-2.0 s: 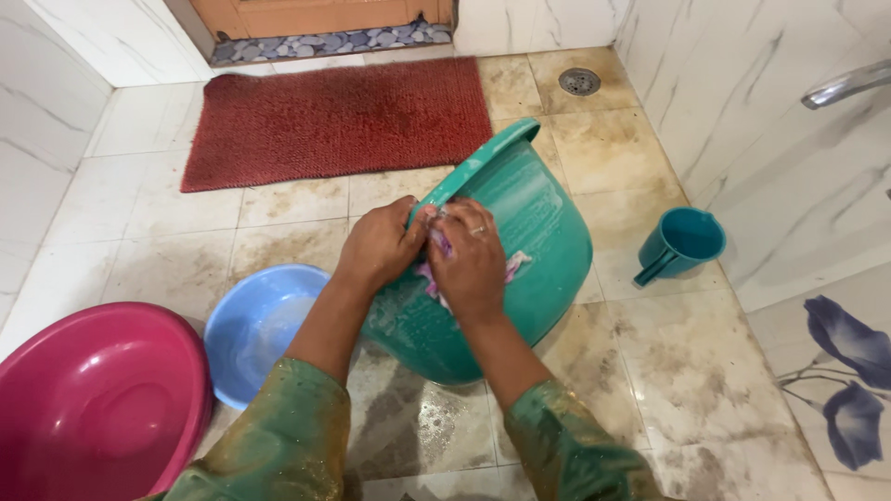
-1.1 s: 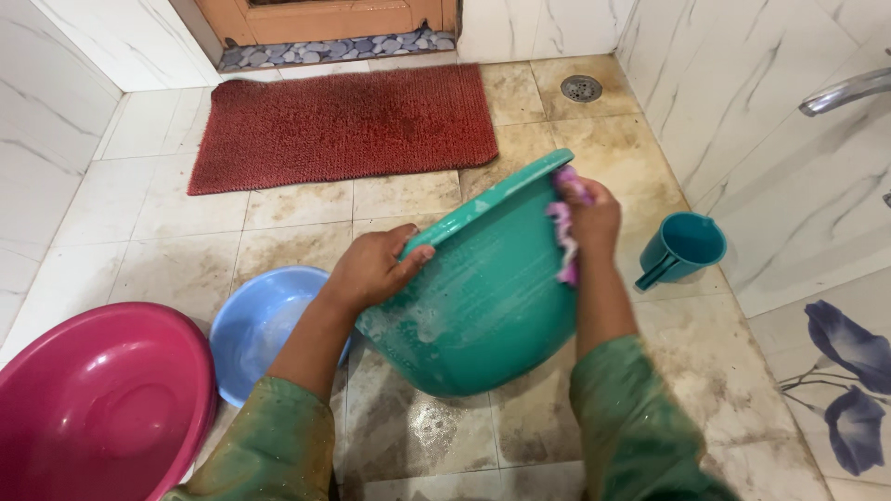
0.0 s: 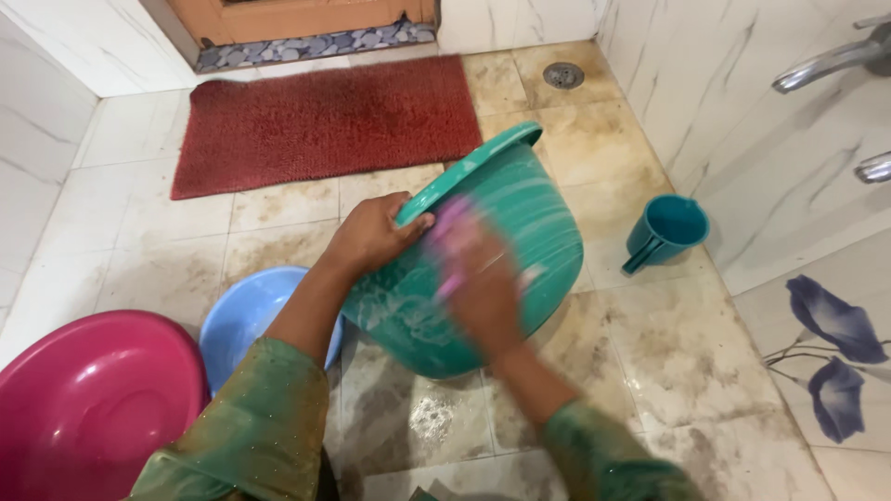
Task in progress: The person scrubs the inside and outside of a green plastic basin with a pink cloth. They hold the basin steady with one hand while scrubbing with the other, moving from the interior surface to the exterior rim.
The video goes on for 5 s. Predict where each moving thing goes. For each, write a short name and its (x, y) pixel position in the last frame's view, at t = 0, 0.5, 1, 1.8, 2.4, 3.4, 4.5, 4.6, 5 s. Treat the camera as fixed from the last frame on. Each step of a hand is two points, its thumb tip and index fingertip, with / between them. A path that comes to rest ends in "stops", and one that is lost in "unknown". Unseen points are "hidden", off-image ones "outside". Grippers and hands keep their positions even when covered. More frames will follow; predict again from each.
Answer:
green plastic basin: (466, 262) (459, 245) (470, 249) (472, 261) (466, 259) (454, 272) (454, 277) (458, 274) (446, 280)
pink cloth: (451, 244) (566, 224) (438, 237) (521, 198) (515, 195) (519, 222) (499, 234) (462, 245) (532, 220)
left hand: (427, 223)/(413, 216) (404, 233)/(402, 228) (413, 237)/(412, 229) (415, 257)/(417, 249) (423, 257)/(423, 242) (399, 237)/(395, 225) (398, 231)/(396, 228) (398, 233)/(396, 229) (388, 235)/(386, 233)
right hand: (453, 284)/(455, 252) (568, 216)/(567, 198) (447, 248)/(433, 226) (508, 185)/(509, 151) (512, 185)/(512, 166) (525, 200)/(516, 178) (498, 191)/(497, 181) (469, 216)/(466, 199) (526, 180)/(541, 166)

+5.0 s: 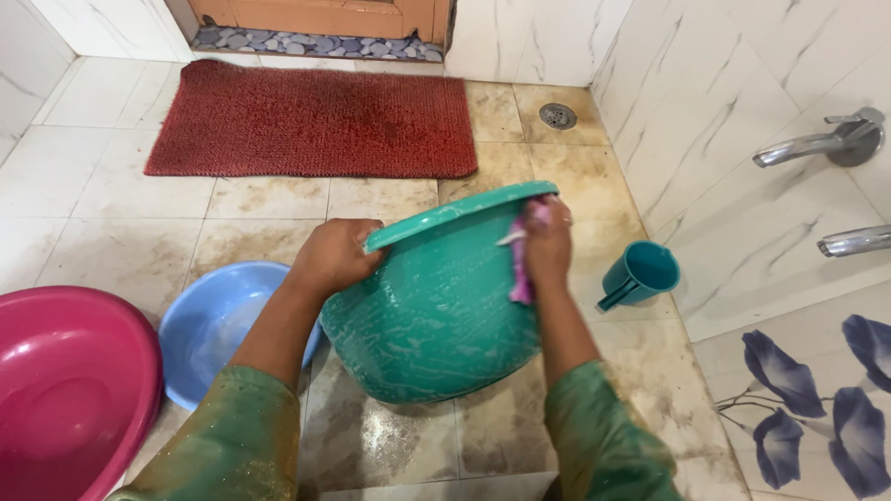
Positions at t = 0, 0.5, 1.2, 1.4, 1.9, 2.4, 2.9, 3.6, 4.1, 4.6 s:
green plastic basin: (437, 295) (442, 291) (425, 267) (445, 286) (445, 284) (449, 283) (444, 279) (443, 278) (436, 281) (430, 283)
pink cloth: (523, 245) (564, 299) (527, 266) (560, 283) (514, 230) (505, 228) (471, 240) (450, 241) (483, 226) (510, 220)
left hand: (385, 243)/(382, 241) (375, 243)/(376, 237) (378, 226)/(376, 223) (389, 238)/(389, 235) (401, 242)/(396, 241) (406, 241)/(403, 240) (429, 227)/(415, 213) (452, 193)/(424, 208) (453, 198)/(425, 212) (448, 212)/(415, 218)
right hand: (524, 206)/(538, 194) (563, 254)/(554, 244) (508, 275)/(528, 240) (544, 237)/(560, 218) (505, 211)/(525, 183) (493, 214)/(519, 181) (454, 253)/(473, 200) (431, 248)/(461, 204) (461, 218)/(495, 182) (502, 201)/(529, 173)

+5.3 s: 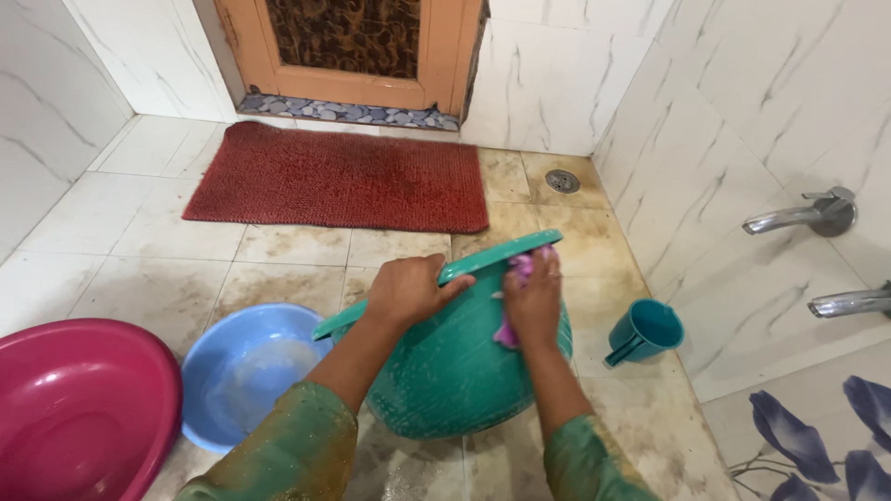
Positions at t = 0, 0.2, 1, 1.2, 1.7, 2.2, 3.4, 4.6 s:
green plastic basin: (457, 335) (448, 337) (473, 334) (471, 335) (465, 335) (478, 347) (472, 331) (479, 333)
pink cloth: (517, 288) (530, 286) (485, 293) (478, 297) (478, 295) (470, 271) (435, 298) (591, 336)
left hand: (470, 281)/(433, 276) (465, 286)/(439, 279) (461, 286)/(446, 276) (455, 287)/(439, 277) (433, 285)/(426, 279) (444, 301)/(435, 293) (438, 295)/(424, 287) (412, 301)/(413, 289)
right hand: (512, 272)/(537, 245) (532, 267)/(556, 245) (460, 304)/(492, 263) (458, 307)/(483, 267) (465, 304)/(477, 267) (470, 281)/(468, 264) (427, 316)/(447, 309) (584, 308)/(581, 303)

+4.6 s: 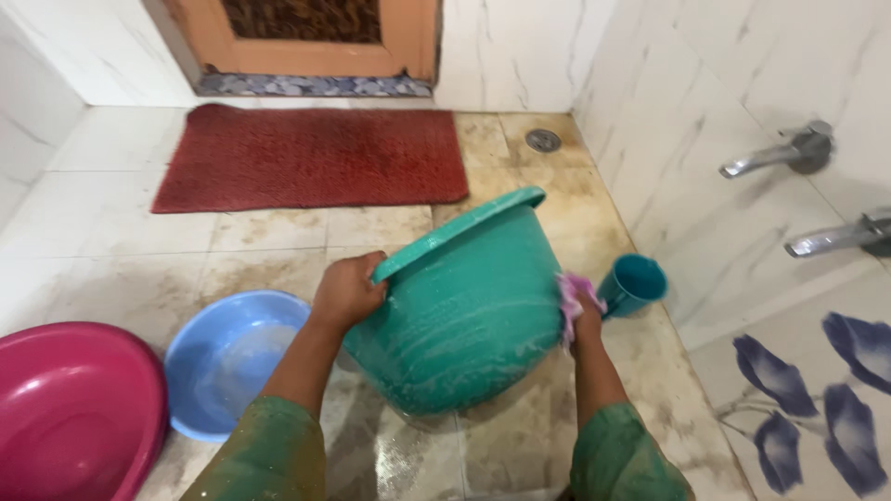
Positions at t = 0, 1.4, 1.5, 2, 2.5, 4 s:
green plastic basin: (457, 306) (438, 302) (441, 303) (441, 294) (433, 282) (440, 287)
pink cloth: (575, 299) (456, 283) (463, 284) (480, 264) (465, 256) (462, 241)
left hand: (385, 280)/(386, 267) (423, 249)/(409, 237) (420, 254)/(410, 240) (394, 269)/(383, 251) (455, 297)/(444, 220) (451, 269)/(432, 231)
right hand: (566, 272)/(563, 267) (457, 276)/(465, 247) (466, 270)/(472, 247) (489, 250)/(496, 233) (479, 236)/(491, 213) (454, 250)/(457, 225)

